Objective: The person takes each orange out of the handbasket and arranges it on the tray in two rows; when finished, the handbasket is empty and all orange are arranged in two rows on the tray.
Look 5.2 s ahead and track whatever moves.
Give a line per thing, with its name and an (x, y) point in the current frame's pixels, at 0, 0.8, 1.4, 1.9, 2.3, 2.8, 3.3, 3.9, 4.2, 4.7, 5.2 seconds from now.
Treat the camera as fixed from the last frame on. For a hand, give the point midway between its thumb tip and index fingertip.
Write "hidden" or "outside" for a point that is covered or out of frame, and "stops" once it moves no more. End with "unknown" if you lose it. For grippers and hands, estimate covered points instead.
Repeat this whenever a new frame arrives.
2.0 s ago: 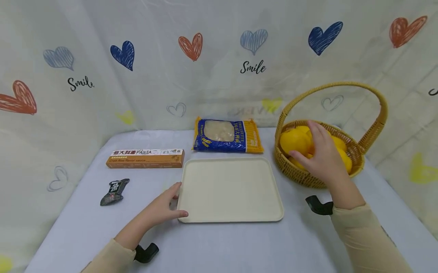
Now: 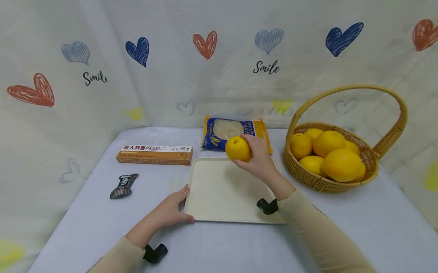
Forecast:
yellow-orange citrus fruit: (237, 149) (201, 159) stops
yellow-orange citrus fruit: (342, 165) (342, 165) (342, 165) (342, 165) (342, 165) (342, 165) (342, 165) (339, 162) (333, 156) (307, 153) (292, 153)
right hand: (242, 148) (206, 159) (205, 156) (206, 157) (210, 154) (289, 136) (343, 144) (346, 155) (341, 152) (311, 148) (296, 149)

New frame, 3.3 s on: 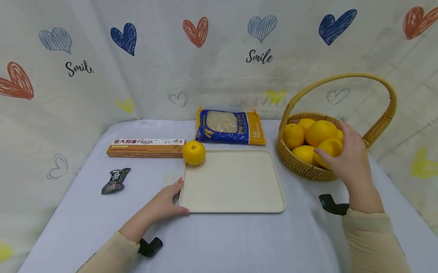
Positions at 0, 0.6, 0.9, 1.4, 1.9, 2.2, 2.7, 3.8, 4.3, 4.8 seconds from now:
yellow-orange citrus fruit: (331, 152) (331, 152) (325, 146) (300, 144) (285, 144) (279, 144) (270, 145) (249, 147) (241, 145) (229, 145)
right hand: (335, 134) (338, 145) (334, 142) (304, 139) (289, 140) (285, 142) (274, 144) (254, 143) (250, 138) (232, 140)

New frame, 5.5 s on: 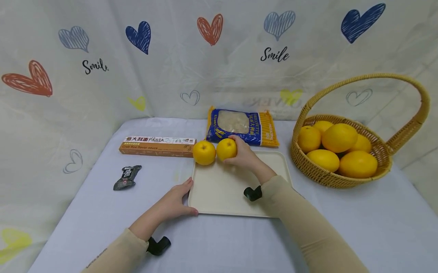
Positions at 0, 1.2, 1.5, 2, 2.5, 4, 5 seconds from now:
yellow-orange citrus fruit: (204, 152) (204, 152) (204, 152) (204, 152) (206, 190) (198, 157) (200, 152)
right hand: (231, 149) (229, 150) (229, 149) (223, 153) (204, 192) (200, 157) (201, 151)

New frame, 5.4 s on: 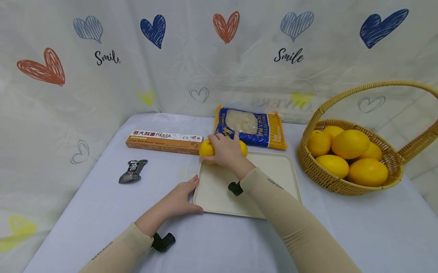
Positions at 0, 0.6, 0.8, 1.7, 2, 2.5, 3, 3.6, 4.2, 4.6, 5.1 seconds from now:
yellow-orange citrus fruit: (350, 144) (350, 144) (350, 144) (349, 142) (349, 142) (352, 141) (343, 143) (311, 146) (279, 149) (266, 150) (262, 154)
right hand: (210, 148) (227, 142) (248, 142) (360, 138) (359, 139) (364, 136) (356, 141) (320, 145) (288, 148) (274, 148) (270, 154)

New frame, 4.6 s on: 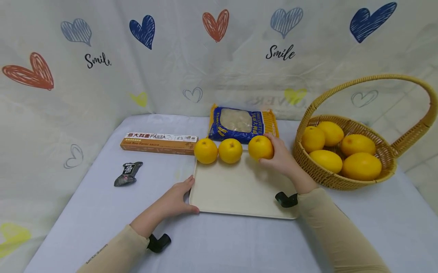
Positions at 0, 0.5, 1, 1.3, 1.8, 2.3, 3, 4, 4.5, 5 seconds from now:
yellow-orange citrus fruit: (313, 139) (313, 139) (313, 139) (313, 139) (313, 139) (313, 139) (313, 138) (312, 137) (326, 130) (305, 140)
right hand: (268, 146) (264, 152) (263, 151) (263, 151) (269, 147) (326, 138) (321, 134) (320, 135) (337, 128) (316, 140)

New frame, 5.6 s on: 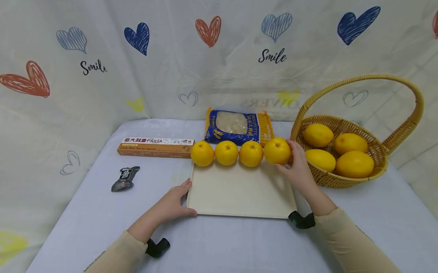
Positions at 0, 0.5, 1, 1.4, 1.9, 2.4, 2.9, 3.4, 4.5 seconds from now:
right hand: (288, 152) (287, 154) (286, 154) (286, 154) (286, 153) (285, 153) (285, 153) (318, 142) (329, 150)

